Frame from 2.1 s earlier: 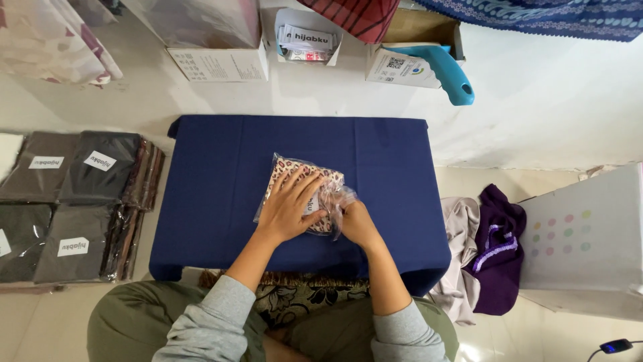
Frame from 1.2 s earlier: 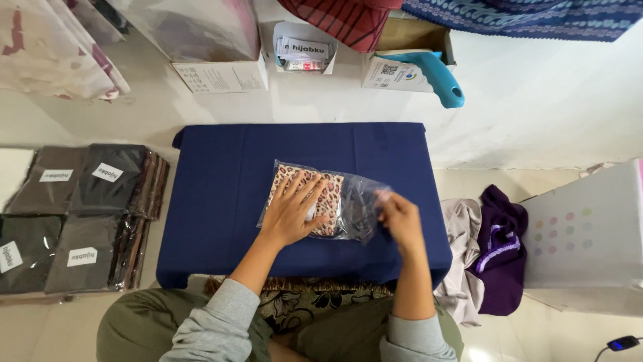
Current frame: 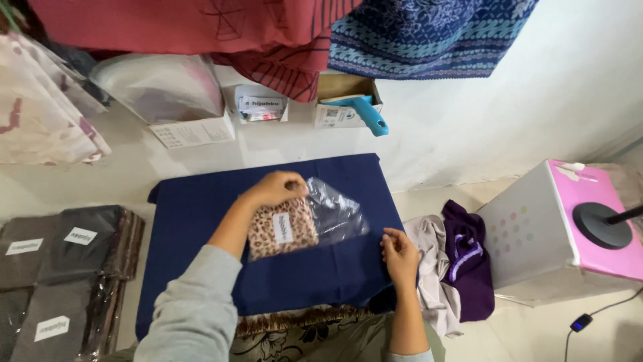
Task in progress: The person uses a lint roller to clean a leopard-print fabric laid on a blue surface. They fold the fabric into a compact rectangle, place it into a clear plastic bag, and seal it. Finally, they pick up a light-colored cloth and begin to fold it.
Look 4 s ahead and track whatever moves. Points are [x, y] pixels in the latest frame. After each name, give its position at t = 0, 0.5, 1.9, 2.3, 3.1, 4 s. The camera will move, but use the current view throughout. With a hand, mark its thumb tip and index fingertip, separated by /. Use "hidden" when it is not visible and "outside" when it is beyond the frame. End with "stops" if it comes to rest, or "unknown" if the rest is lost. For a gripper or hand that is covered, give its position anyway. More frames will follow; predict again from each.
leopard-print fabric in clear plastic bag: [283, 225] [282, 220] [292, 229] [286, 230] [288, 239] [285, 237]
left hand: [306, 194]/[308, 187] [266, 258]/[265, 247] [270, 257]/[266, 257] [265, 276]/[261, 278] [263, 275]/[260, 277] [287, 229]/[282, 206]
right hand: [386, 237]/[384, 231] [368, 243]/[365, 238] [326, 242]/[329, 247] [328, 258]/[329, 259] [328, 251]/[329, 256] [283, 225]/[289, 205]

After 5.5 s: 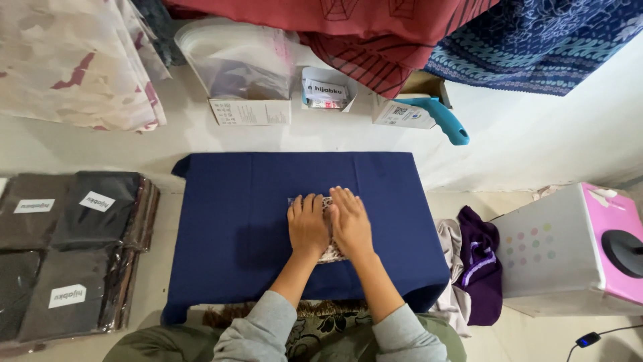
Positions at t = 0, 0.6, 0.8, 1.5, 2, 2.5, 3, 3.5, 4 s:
leopard-print fabric in clear plastic bag: [323, 227] [325, 227] [327, 231] [335, 224] [326, 229] [323, 222] [322, 225] [311, 239] [53, 278]
left hand: [328, 210]/[320, 196] [328, 214]/[321, 193] [316, 209]/[311, 188] [323, 241]/[323, 234] [306, 222]/[286, 187] [322, 224]/[318, 201] [320, 221]/[317, 200] [306, 225]/[301, 208] [56, 291]/[46, 301]
right hand: [333, 207]/[331, 189] [330, 215]/[327, 198] [327, 216]/[327, 197] [362, 249]/[359, 230] [352, 206]/[360, 201] [324, 223]/[326, 201] [321, 221]/[323, 202] [381, 208]/[371, 196] [380, 213]/[373, 205]

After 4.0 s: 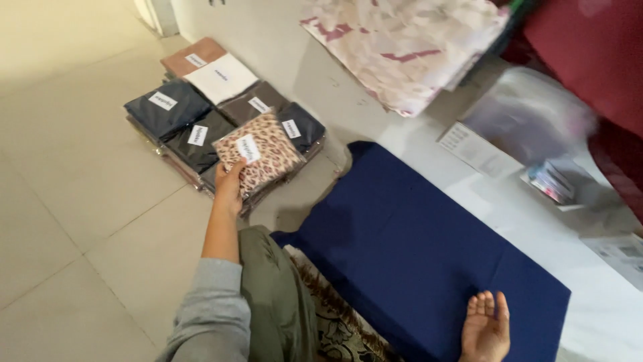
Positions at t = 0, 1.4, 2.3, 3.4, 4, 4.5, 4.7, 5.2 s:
leopard-print fabric in clear plastic bag: [258, 153] [243, 166] stops
left hand: [246, 161]/[235, 161] [323, 190]/[302, 169] [427, 273]/[431, 257] [435, 288]/[429, 263] [424, 282]/[429, 261] [431, 281]/[428, 259] [439, 283]/[441, 264] outside
right hand: [503, 308]/[500, 295] outside outside outside outside outside outside outside

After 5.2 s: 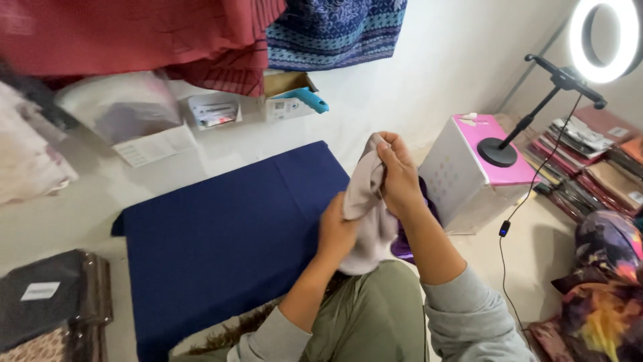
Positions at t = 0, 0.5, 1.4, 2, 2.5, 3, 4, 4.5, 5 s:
light beige cloth: [368, 211] [319, 257] [254, 291] [260, 279] [267, 286] [248, 246] [227, 300] [244, 308] [273, 269]
left hand: [362, 212]/[356, 196] [284, 200]/[288, 205] [245, 206]/[258, 203] [236, 239]/[234, 219] [206, 260]/[209, 254] [69, 302]/[70, 288] [170, 203]/[179, 201] [251, 226]/[258, 226] [231, 234]/[234, 225]
right hand: [383, 145]/[379, 139] [339, 213]/[340, 198] [268, 237]/[266, 228] [296, 188]/[286, 191] [301, 210]/[297, 206] [359, 164]/[354, 158] [335, 354]/[327, 351] [252, 260]/[223, 266] [282, 217]/[284, 209]

